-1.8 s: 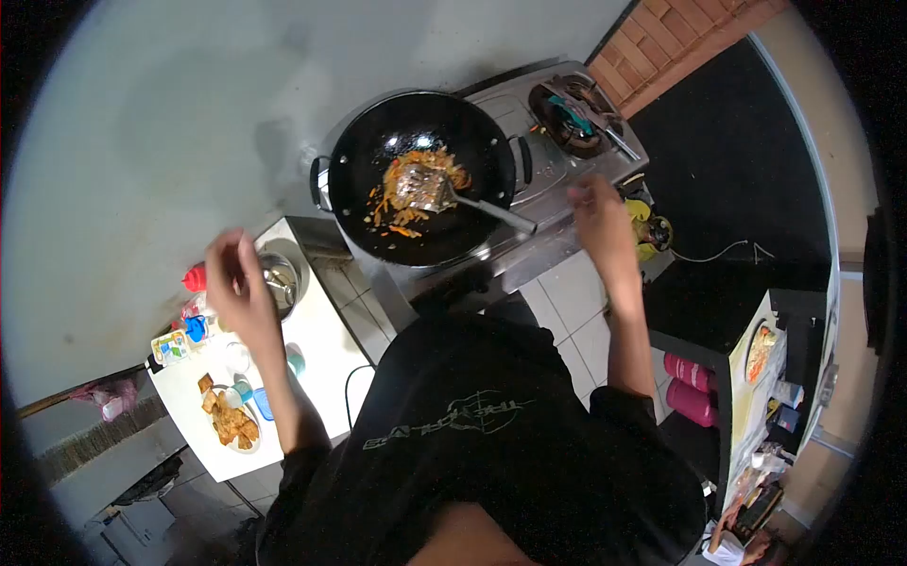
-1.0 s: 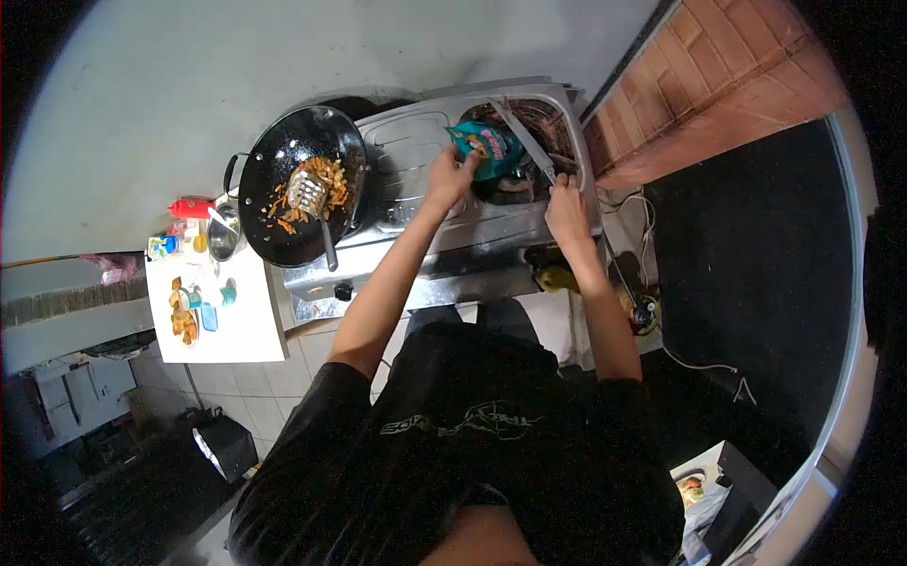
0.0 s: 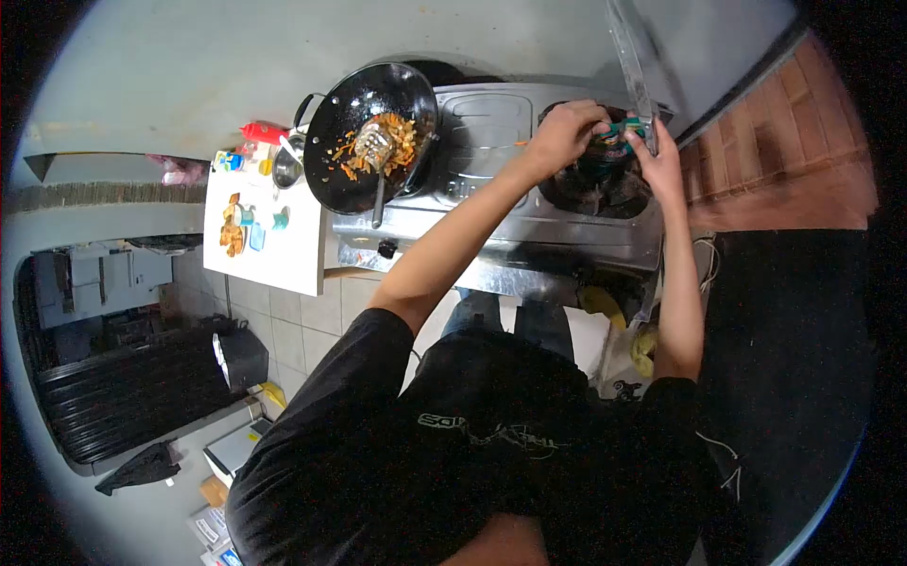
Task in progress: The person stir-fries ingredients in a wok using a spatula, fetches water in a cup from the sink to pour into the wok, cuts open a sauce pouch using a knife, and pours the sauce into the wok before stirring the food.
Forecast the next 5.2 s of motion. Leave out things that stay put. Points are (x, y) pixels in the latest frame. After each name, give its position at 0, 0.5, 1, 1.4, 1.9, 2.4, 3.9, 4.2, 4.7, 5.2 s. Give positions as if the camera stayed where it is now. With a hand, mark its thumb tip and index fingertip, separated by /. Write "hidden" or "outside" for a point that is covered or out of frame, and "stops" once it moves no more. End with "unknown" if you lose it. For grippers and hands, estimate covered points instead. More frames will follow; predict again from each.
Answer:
large kitchen knife: (638, 88) (633, 105) (632, 334) (596, 366) (611, 362) (606, 361) (617, 255) (609, 231) (599, 233) (591, 224)
left hand: (607, 127)/(605, 119) (499, 250)/(490, 235) (389, 246)/(379, 255) (392, 251)/(388, 262) (392, 253)/(384, 265) (394, 252)/(390, 260) (584, 140)/(574, 130) (582, 135)/(576, 129) (589, 132)/(583, 125) (595, 126)/(591, 115)
right hand: (626, 129)/(639, 110) (627, 135)/(643, 110) (621, 322)/(641, 317) (574, 364)/(594, 358) (582, 366)/(598, 360) (581, 366)/(597, 360) (611, 307)/(624, 302) (605, 283)/(623, 276) (594, 285)/(609, 283) (594, 277)/(600, 278)

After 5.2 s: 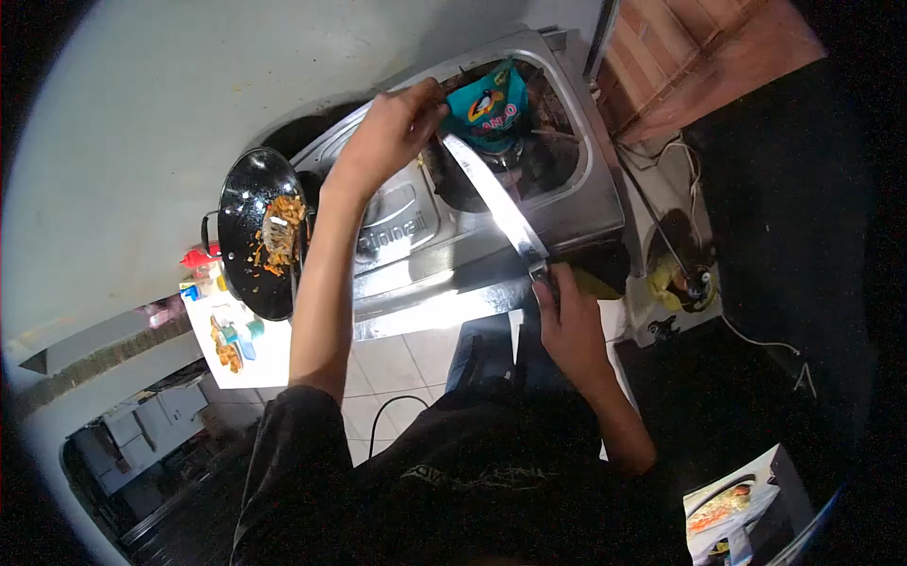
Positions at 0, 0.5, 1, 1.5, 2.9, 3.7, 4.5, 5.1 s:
large kitchen knife: (512, 221) (513, 211) (508, 208) (513, 209) (511, 179) (629, 204) (380, 76) (527, 240)
teal Bango sauce pouch: (489, 109) (496, 103) (490, 100) (490, 102) (507, 107) (481, 109) (458, 132) (471, 106)
left hand: (448, 107)/(438, 97) (455, 102)/(449, 93) (435, 99)/(437, 90) (428, 101)/(441, 91) (448, 111)/(438, 109) (441, 105)/(434, 100) (436, 126)/(434, 122) (446, 101)/(438, 93)
right hand: (540, 285)/(551, 278) (536, 280)/(545, 266) (529, 272)/(540, 259) (537, 272)/(546, 265) (534, 229)/(544, 230) (628, 249)/(639, 256) (435, 111)/(443, 88) (567, 282)/(551, 305)

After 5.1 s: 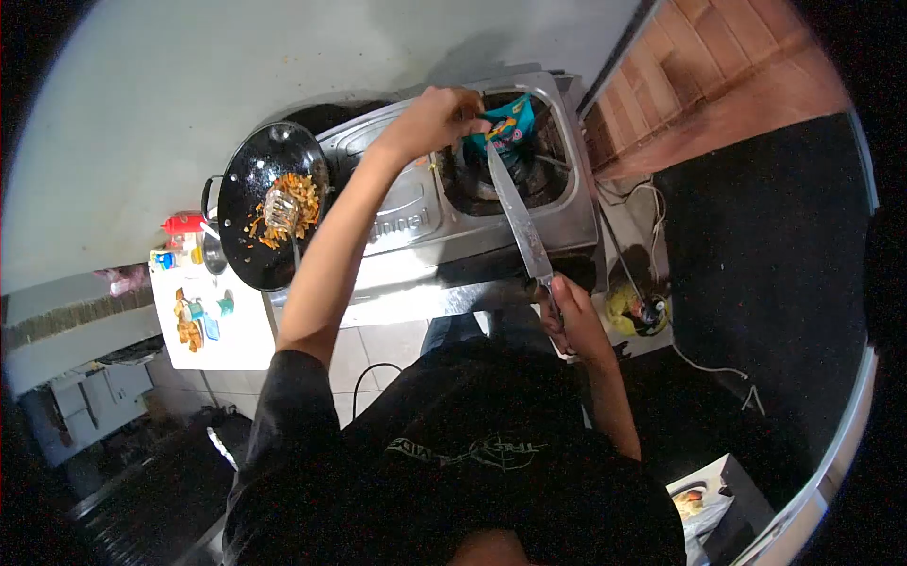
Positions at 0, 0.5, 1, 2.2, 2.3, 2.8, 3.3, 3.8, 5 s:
large kitchen knife: (527, 238) (528, 235) (521, 227) (520, 174) (514, 168) (502, 155) (493, 155) (466, 170) (521, 56)
left hand: (485, 118)/(476, 110) (478, 116)/(480, 107) (484, 115)/(484, 108) (492, 113)/(491, 103) (493, 113)/(493, 103) (490, 112)/(496, 102) (487, 111)/(492, 99) (494, 108)/(491, 99) (468, 118)/(466, 106)
right hand: (557, 273)/(539, 293) (557, 270)/(543, 292) (551, 258)/(540, 278) (546, 193)/(541, 222) (539, 185)/(534, 214) (523, 169)/(517, 201) (512, 162)/(511, 197) (488, 191)/(492, 224) (527, 114)/(536, 108)

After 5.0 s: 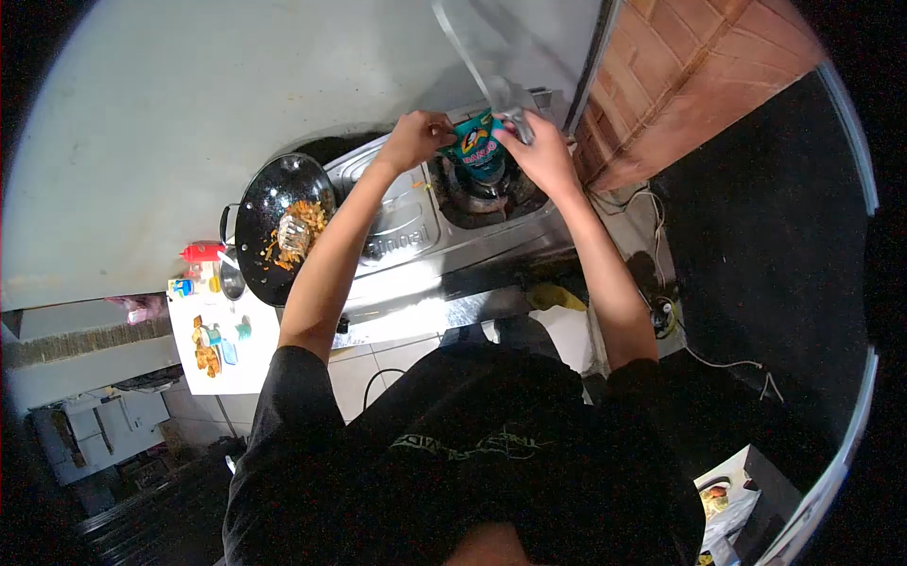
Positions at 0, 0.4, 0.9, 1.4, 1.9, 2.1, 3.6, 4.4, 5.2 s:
large kitchen knife: (489, 78) (443, 84) (434, 94) (423, 106) (408, 121) (413, 111) (199, 258) (484, 214) outside
teal Bango sauce pouch: (478, 147) (474, 150) (471, 152) (467, 155) (465, 161) (465, 158) (320, 244) (307, 338) (522, 543)
left hand: (452, 139)/(450, 128) (453, 147)/(433, 132) (428, 153)/(422, 150) (445, 154)/(437, 153) (450, 161)/(443, 162) (462, 162)/(446, 155) (339, 267)/(331, 240) (327, 369)/(306, 318) (510, 558)/(532, 528)
right hand: (499, 128)/(508, 122) (476, 124)/(479, 107) (475, 127)/(480, 112) (469, 130)/(472, 116) (453, 141)/(456, 128) (457, 134)/(463, 125) (216, 246)/(240, 227) (500, 284)/(505, 298) outside

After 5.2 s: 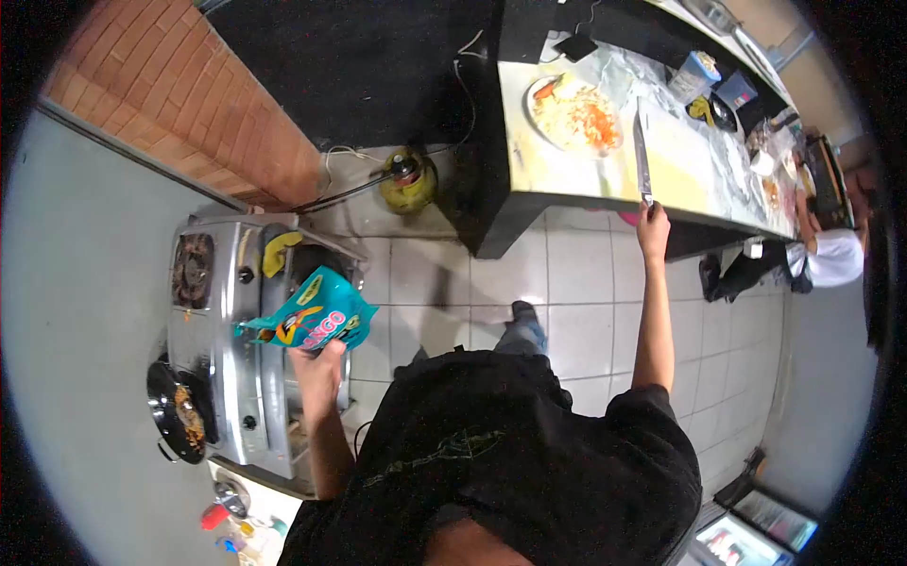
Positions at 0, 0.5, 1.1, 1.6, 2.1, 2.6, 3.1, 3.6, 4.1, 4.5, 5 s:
large kitchen knife: (642, 167) (654, 121) hidden hidden hidden hidden hidden hidden hidden hidden hidden
teal Bango sauce pouch: (317, 317) (433, 295) (302, 426) (197, 462) (154, 429) (143, 422) (143, 417) (136, 404) (132, 409) (131, 409) (137, 447)
left hand: (338, 339)/(310, 302) (465, 304)/(423, 291) (335, 420)/(305, 401) (209, 463)/(198, 450) (158, 428)/(155, 425) (150, 429)/(147, 420) (146, 426)/(146, 416) (143, 413)/(146, 406) (156, 451)/(158, 439) (191, 480)/(197, 471) (231, 523)/(237, 511)
right hand: (642, 199)/(646, 202) (658, 142)/(664, 138) (265, 453)/(255, 473) (171, 481)/(164, 476) (130, 449)/(129, 438) (125, 438)/(122, 436) (129, 431)/(128, 428) (121, 416)/(120, 413) (117, 411)/(116, 404) (114, 409)/(113, 404) (120, 447)/(119, 447)

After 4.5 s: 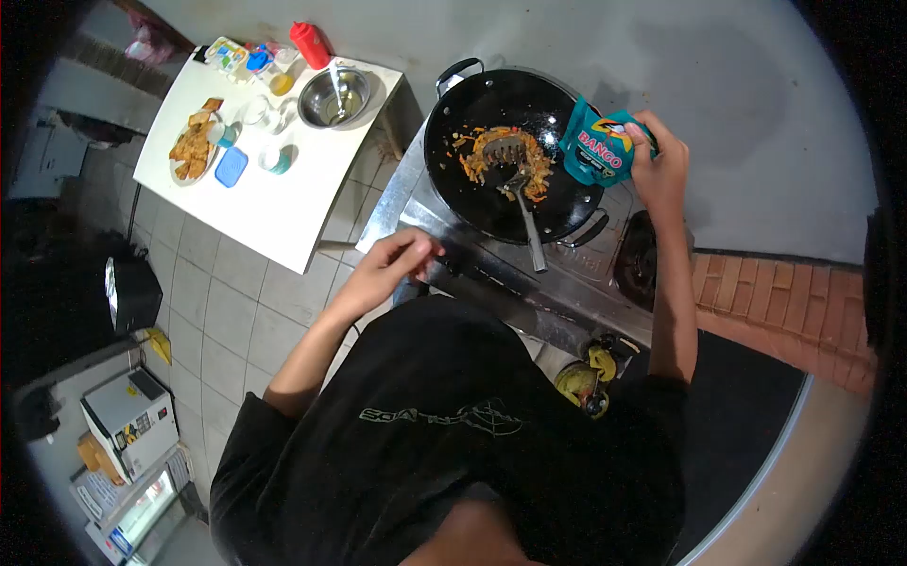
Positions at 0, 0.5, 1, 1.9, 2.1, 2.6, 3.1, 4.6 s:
teal Bango sauce pouch: (599, 147) (540, 119) (348, 42) (349, 54) (349, 52) (358, 52) stops
metal slotted spatula: (517, 184) (517, 184) (517, 184) (517, 184) (517, 184) (517, 184) (516, 190) (546, 182)
left hand: (427, 239)/(438, 253) (320, 276)/(342, 284) (262, 191)/(270, 203) (253, 211)/(260, 222) (252, 211)/(259, 222) (253, 189)/(260, 201) (323, 133)/(329, 143) (464, 64)/(450, 68)
right hand: (630, 119)/(635, 116) (565, 74)/(564, 64) (347, 11)/(348, 6) (349, 41)/(354, 37) (348, 43)/(353, 33) (302, 60)/(307, 44) (524, 218)/(556, 223) (579, 182)/(589, 185)

